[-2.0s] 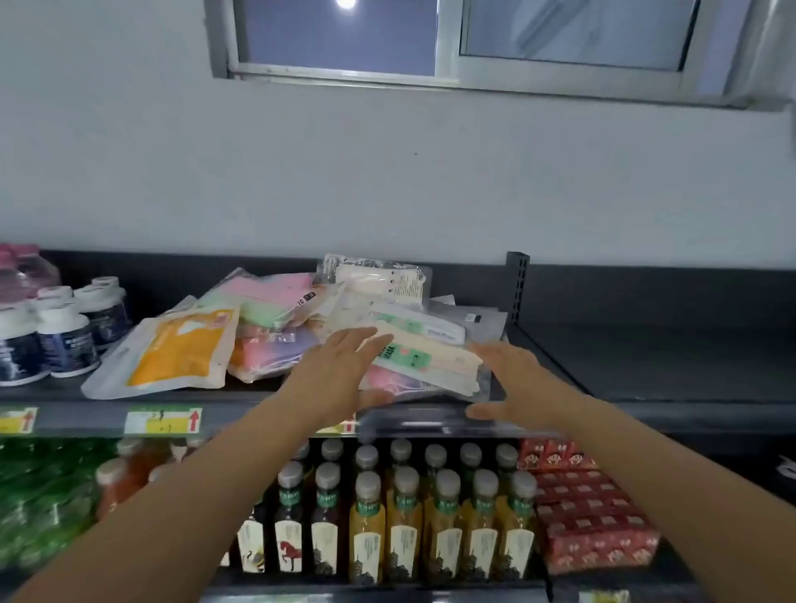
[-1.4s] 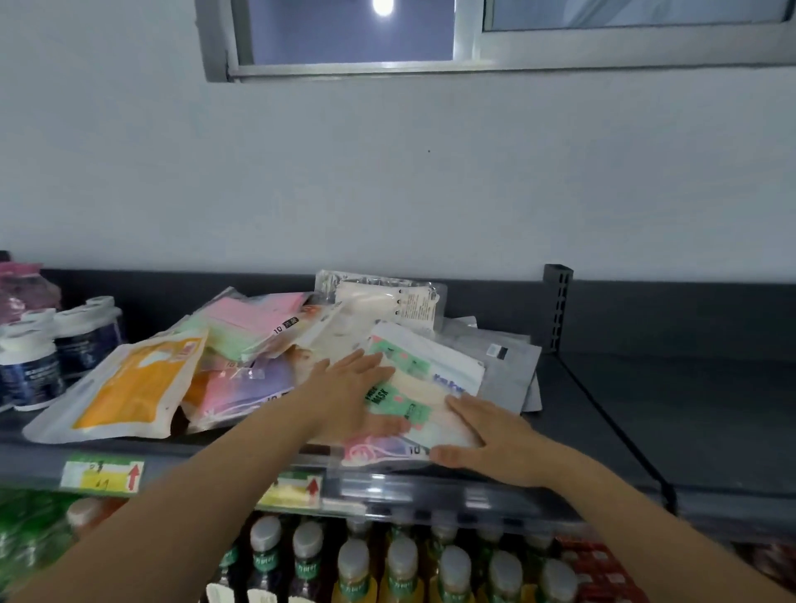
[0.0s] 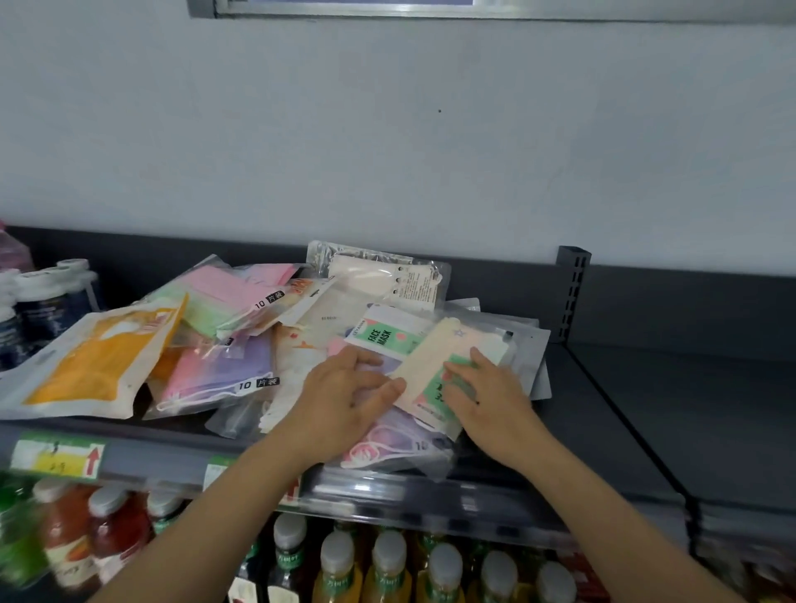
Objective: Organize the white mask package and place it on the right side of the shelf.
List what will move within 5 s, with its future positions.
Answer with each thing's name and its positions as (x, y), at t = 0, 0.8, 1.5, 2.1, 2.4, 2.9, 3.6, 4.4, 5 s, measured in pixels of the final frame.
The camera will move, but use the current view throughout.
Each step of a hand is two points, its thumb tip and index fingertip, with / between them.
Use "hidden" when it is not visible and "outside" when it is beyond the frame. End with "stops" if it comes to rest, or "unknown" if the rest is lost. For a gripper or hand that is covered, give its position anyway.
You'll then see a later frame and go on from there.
cream face mask pack with green label: (445, 368) (490, 332) (513, 360) (521, 405) (537, 399) (656, 385) (742, 379) outside outside
white face mask pack with blue print: (396, 333) (396, 333) (430, 351) (430, 357) (436, 363) (447, 369) (427, 341) (698, 392) (666, 391)
left hand: (407, 382)/(401, 383) (392, 383)/(398, 349) (469, 407)/(439, 356) (452, 378)/(446, 375) (452, 379)/(446, 373) (468, 399)/(449, 383) (482, 368)/(493, 349) (764, 419)/outside (745, 414)/(727, 392)
right hand: (441, 382)/(441, 356) (516, 362)/(489, 338) (480, 440)/(507, 374) (525, 405)/(467, 371) (521, 371)/(523, 349) (675, 341)/(703, 323) (751, 352)/(730, 340) outside (742, 423)/(711, 394)

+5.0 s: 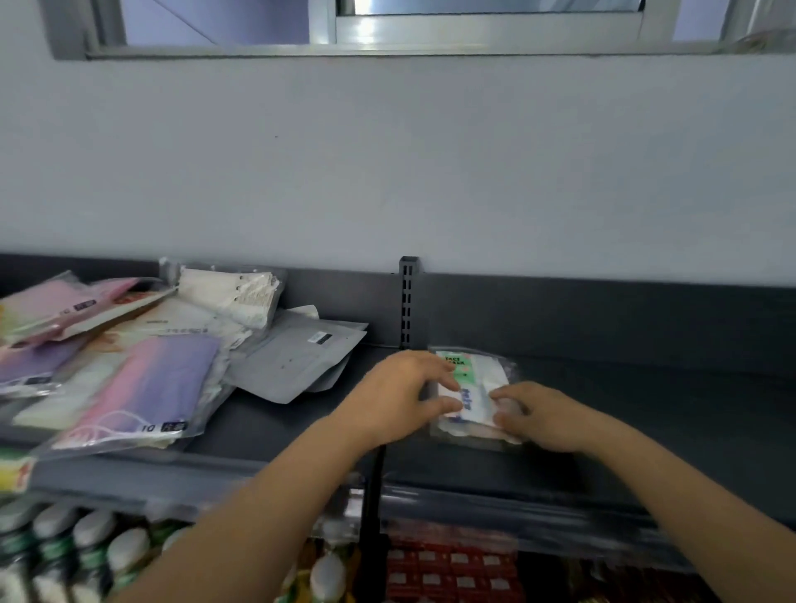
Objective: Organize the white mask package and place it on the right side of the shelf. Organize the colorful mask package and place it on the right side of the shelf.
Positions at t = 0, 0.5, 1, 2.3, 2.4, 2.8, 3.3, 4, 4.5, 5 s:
orange cartoon mask pack: outside outside outside outside outside outside (16, 249) (425, 323) outside outside
green and pink mask pack: (44, 308) (44, 308) (44, 308) (53, 306) (51, 303) (148, 281) (180, 267) (560, 363) outside hidden
left hand: (461, 402)/(459, 383) (254, 367)/(249, 361) (36, 366)/(39, 355) outside outside outside (4, 265)/(31, 267) (412, 341)/(428, 326) outside outside
right hand: (488, 413)/(486, 389) (322, 388)/(329, 352) (124, 373)/(153, 328) (10, 337)/(44, 323) (12, 328)/(37, 313) (134, 303)/(127, 294) (182, 292)/(168, 271) (594, 407)/(579, 361) outside unknown

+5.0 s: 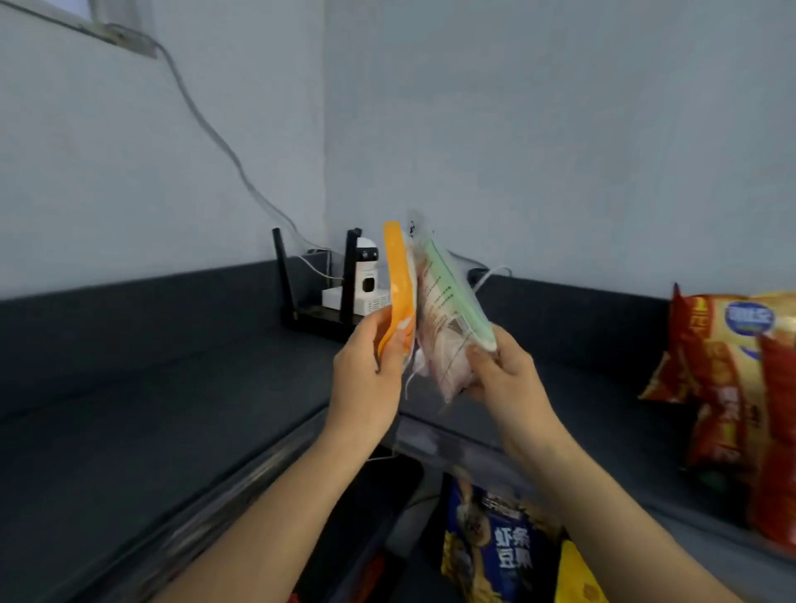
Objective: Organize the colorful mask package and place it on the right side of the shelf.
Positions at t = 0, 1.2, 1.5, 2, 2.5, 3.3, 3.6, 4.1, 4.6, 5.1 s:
orange cartoon mask pack: (398, 288) (524, 378) (528, 373) (521, 375) (505, 373) (505, 373) hidden hidden hidden hidden
green and pink mask pack: (448, 313) (653, 341) (649, 336) (581, 329) (346, 314) (286, 348) (302, 347) hidden hidden hidden
left hand: (406, 322)/(406, 301) (548, 398)/(525, 379) (541, 392)/(521, 374) (507, 391)/(499, 368) (291, 386)/(259, 372) (221, 432)/(191, 421) (136, 413)/(86, 415) unknown
right hand: (472, 341)/(457, 326) (682, 368)/(668, 343) (680, 368)/(667, 336) (631, 401)/(613, 349) (413, 373)/(381, 328) (300, 368)/(309, 354) (266, 359)/(272, 337) outside unknown

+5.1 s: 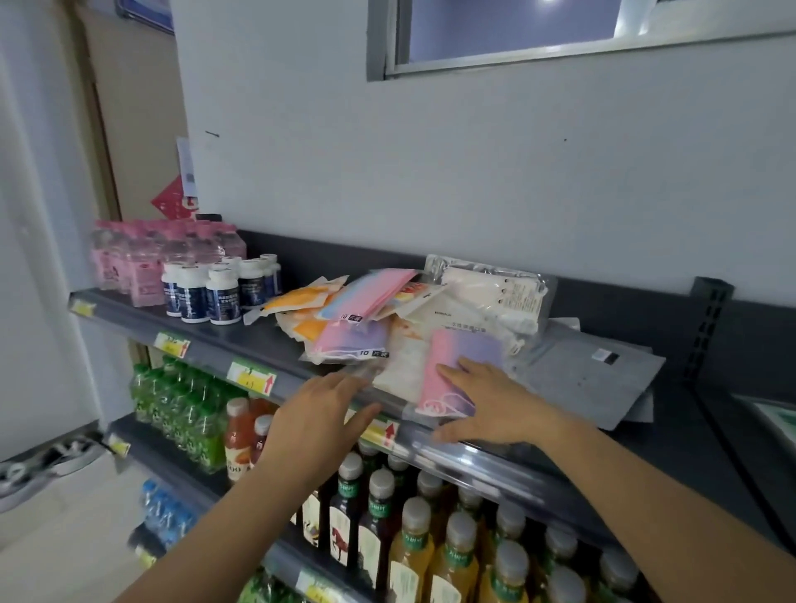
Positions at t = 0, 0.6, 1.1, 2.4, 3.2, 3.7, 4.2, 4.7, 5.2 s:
pink and purple mask pack: (460, 369) (478, 187) (393, 300) (366, 263) (460, 270) (550, 330) outside hidden hidden
blue and pink mask pack: (368, 295) (368, 295) (364, 301) (372, 252) (490, 211) (588, 265) outside hidden hidden
pink and purple mask pack: (353, 338) (353, 338) (353, 338) (329, 332) (330, 266) (364, 226) (650, 320) outside outside
left hand: (384, 399)/(376, 367) (360, 331)/(353, 302) (343, 327)/(328, 291) (329, 320)/(327, 274) (321, 250)/(327, 257) (344, 208)/(322, 240) (568, 282)/(560, 335) outside unknown
right hand: (429, 434)/(436, 359) (487, 173)/(485, 158) (397, 297)/(386, 277) (365, 270)/(374, 248) (489, 227)/(493, 217) (599, 286)/(615, 270) outside unknown

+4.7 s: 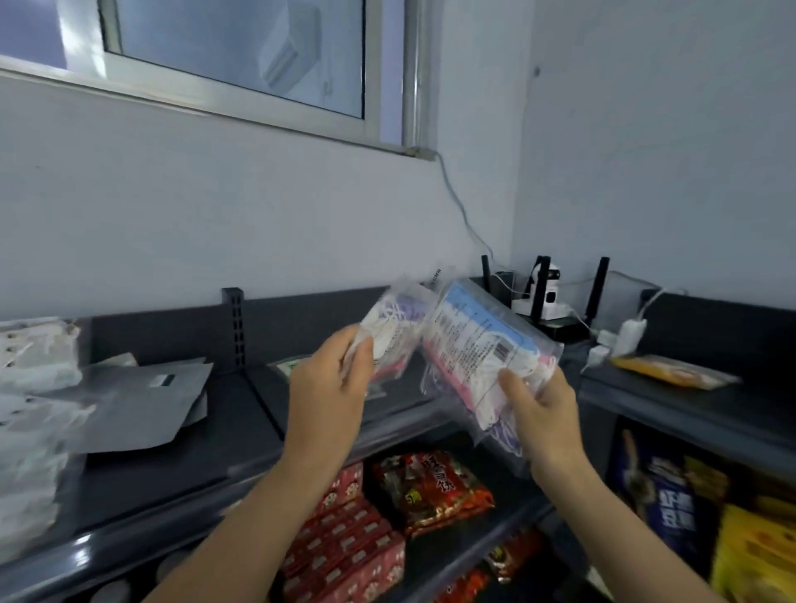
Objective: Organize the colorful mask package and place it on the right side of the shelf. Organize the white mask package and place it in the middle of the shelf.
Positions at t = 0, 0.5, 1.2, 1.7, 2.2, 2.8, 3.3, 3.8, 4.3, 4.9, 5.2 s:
pink and purple mask pack: (473, 404) (544, 346) (579, 292) (563, 272) (549, 264) (517, 311) (514, 309) (495, 307) hidden hidden hidden
blue and pink mask pack: (485, 348) (532, 300) (574, 269) (558, 261) (542, 257) (495, 319) (498, 316) (482, 313) hidden hidden hidden
pink and purple mask pack: (392, 333) (470, 311) (498, 301) (502, 326) (512, 326) hidden hidden hidden hidden hidden hidden
left hand: (366, 340)/(381, 346) (477, 341)/(492, 324) (500, 308)/(513, 295) (513, 341)/(516, 339) (508, 341)/(497, 333) (476, 353)/(455, 332) (466, 349)/(455, 331) (328, 339)/(315, 314) (116, 381)/(94, 348) outside outside
right hand: (502, 369)/(506, 351) (547, 323)/(549, 309) (592, 279)/(594, 277) (573, 270)/(573, 262) (557, 263)/(556, 254) (526, 342)/(502, 318) (513, 327)/(497, 298) (419, 328)/(398, 301) (273, 345)/(254, 313) (112, 435)/(66, 388) (89, 469)/outside

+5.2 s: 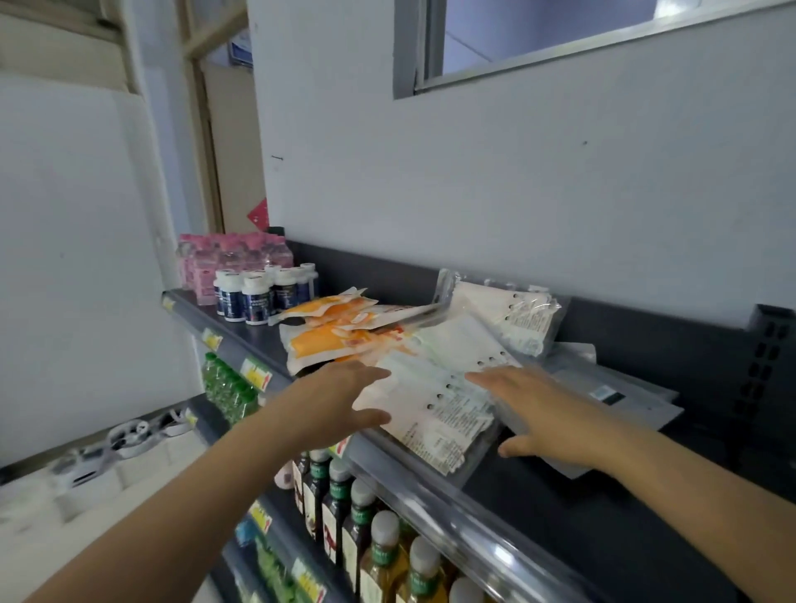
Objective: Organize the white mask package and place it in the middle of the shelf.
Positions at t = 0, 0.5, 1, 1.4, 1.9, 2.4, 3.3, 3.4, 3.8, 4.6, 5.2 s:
off-white face mask pack: (429, 410) (429, 410) (436, 403) (506, 351) (481, 331) (361, 294) (341, 314) (341, 311) (371, 332) (377, 345) (380, 354)
pale blue-white face mask pack: hidden hidden hidden (300, 360) (300, 360) (300, 360) (408, 358) (398, 341) (336, 297) (290, 286) (301, 302)
pale green-white face mask pack: (470, 346) (470, 346) (470, 346) (470, 346) (470, 346) (470, 346) (470, 346) (470, 346) (470, 346) (499, 382) (513, 324)
left hand: (394, 413)/(396, 362) (373, 404)/(378, 359) (315, 374)/(342, 349) (328, 373)/(344, 355) (316, 361)/(342, 345) (342, 343)/(337, 281) (292, 310)/(289, 285) (289, 310)/(287, 284) (330, 361)/(341, 330) (320, 317)/(310, 296) (324, 327)/(309, 309)
right hand: (491, 447)/(460, 364) (475, 409)/(450, 363) (401, 419)/(448, 350) (479, 360)/(526, 340) (455, 325)/(477, 325) (337, 300)/(328, 294) (431, 367)/(465, 342) (438, 336)/(456, 335) (406, 310)/(415, 306) (451, 379)/(495, 358) (502, 342)/(509, 320)

